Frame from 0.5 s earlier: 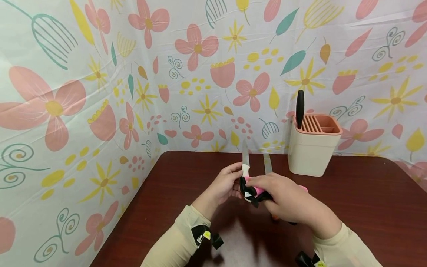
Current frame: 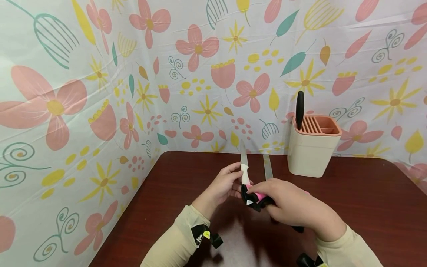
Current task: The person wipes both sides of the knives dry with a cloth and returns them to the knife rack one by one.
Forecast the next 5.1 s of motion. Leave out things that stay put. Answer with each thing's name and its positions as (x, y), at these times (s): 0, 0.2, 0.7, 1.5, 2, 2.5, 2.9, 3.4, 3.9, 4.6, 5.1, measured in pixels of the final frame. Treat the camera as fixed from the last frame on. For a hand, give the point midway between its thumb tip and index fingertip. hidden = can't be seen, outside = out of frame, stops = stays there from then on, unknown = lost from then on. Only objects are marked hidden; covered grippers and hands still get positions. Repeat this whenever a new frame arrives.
white-handled knife: (245, 172) (245, 172) (249, 175) (252, 184) (249, 172) (247, 171) (244, 172) (244, 172) (249, 175) (252, 184) (249, 170)
pink and black cloth: (259, 198) (264, 197) (277, 174) (262, 178) (259, 185) (257, 191) (257, 197) (260, 199) (275, 175) (261, 178) (258, 185)
right hand: (265, 199) (270, 196) (278, 171) (265, 175) (263, 182) (261, 188) (261, 195) (267, 201) (275, 173) (263, 175) (262, 181)

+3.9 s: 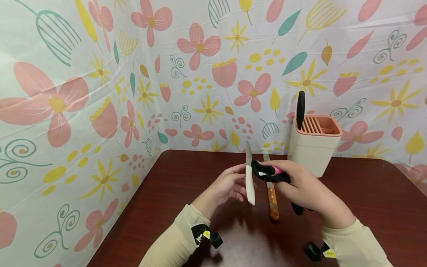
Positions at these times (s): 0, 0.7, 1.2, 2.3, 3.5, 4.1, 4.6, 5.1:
white-handled knife: (249, 174) (252, 184) (249, 169) (244, 171) (237, 164) (237, 166) (238, 168) (243, 170)
pink and black cloth: (275, 174) (261, 178) (258, 184) (257, 199) (268, 196) (270, 193) (273, 188) (278, 169)
right hand: (275, 172) (263, 174) (262, 181) (261, 199) (272, 195) (274, 192) (276, 187) (279, 167)

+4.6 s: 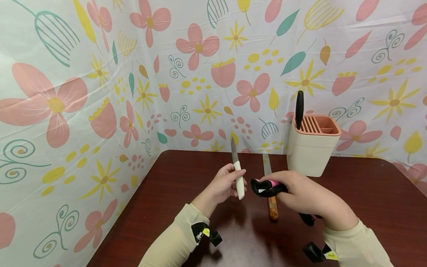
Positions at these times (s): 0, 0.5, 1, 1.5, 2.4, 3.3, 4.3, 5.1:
white-handled knife: (238, 168) (243, 170) (245, 170) (246, 171) (243, 171) (245, 179) (261, 183) (255, 179)
pink and black cloth: (272, 188) (277, 169) (257, 143) (249, 148) (248, 159) (262, 170) (271, 157) (266, 165)
left hand: (250, 171) (256, 171) (256, 173) (256, 173) (255, 172) (257, 173) (270, 186) (265, 182)
right hand: (275, 187) (278, 167) (261, 141) (255, 144) (253, 156) (258, 164) (276, 153) (268, 164)

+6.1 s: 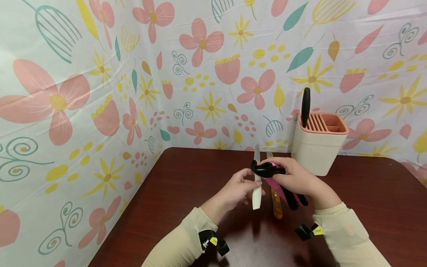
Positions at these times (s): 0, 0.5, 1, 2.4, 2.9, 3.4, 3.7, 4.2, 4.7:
white-handled knife: (258, 180) (258, 176) (265, 182) (259, 178) (258, 179) (252, 171) (249, 175) (246, 177) (245, 165)
pink and black cloth: (276, 178) (291, 170) (279, 156) (271, 167) (273, 174) (276, 173) (265, 169) (259, 172) (257, 178)
left hand: (267, 181) (268, 179) (275, 185) (269, 181) (267, 180) (262, 172) (256, 167) (254, 165) (254, 169)
right hand: (271, 170) (289, 156) (281, 152) (271, 164) (269, 169) (273, 166) (264, 164) (263, 169) (259, 176)

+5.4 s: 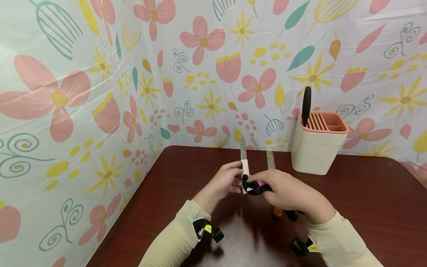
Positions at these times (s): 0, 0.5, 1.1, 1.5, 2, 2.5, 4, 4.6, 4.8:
white-handled knife: (245, 165) (246, 165) (250, 177) (249, 177) (246, 165) (244, 165) (249, 176) (246, 160) (245, 160)
pink and black cloth: (258, 186) (269, 180) (259, 171) (258, 174) (257, 180) (255, 188) (259, 169) (258, 175) (258, 180)
right hand: (263, 186) (271, 179) (263, 167) (260, 169) (260, 179) (261, 186) (262, 165) (261, 172) (261, 176)

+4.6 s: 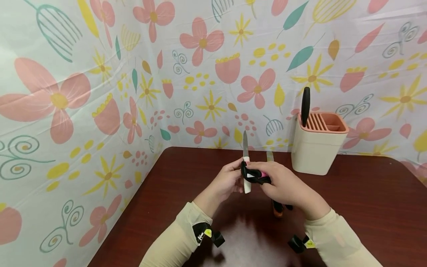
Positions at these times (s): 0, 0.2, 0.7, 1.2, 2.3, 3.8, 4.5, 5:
white-handled knife: (246, 161) (245, 161) (243, 161) (239, 161) (245, 162) (246, 162) (261, 129) (293, 100)
pink and black cloth: (258, 176) (257, 181) (254, 187) (252, 195) (335, 196) (355, 220) (356, 216) (356, 216)
left hand: (254, 161) (252, 161) (249, 160) (244, 161) (250, 166) (248, 159) (263, 121) (300, 87)
right hand: (261, 172) (260, 176) (259, 186) (257, 194) (336, 191) (335, 192) (345, 131) (338, 134)

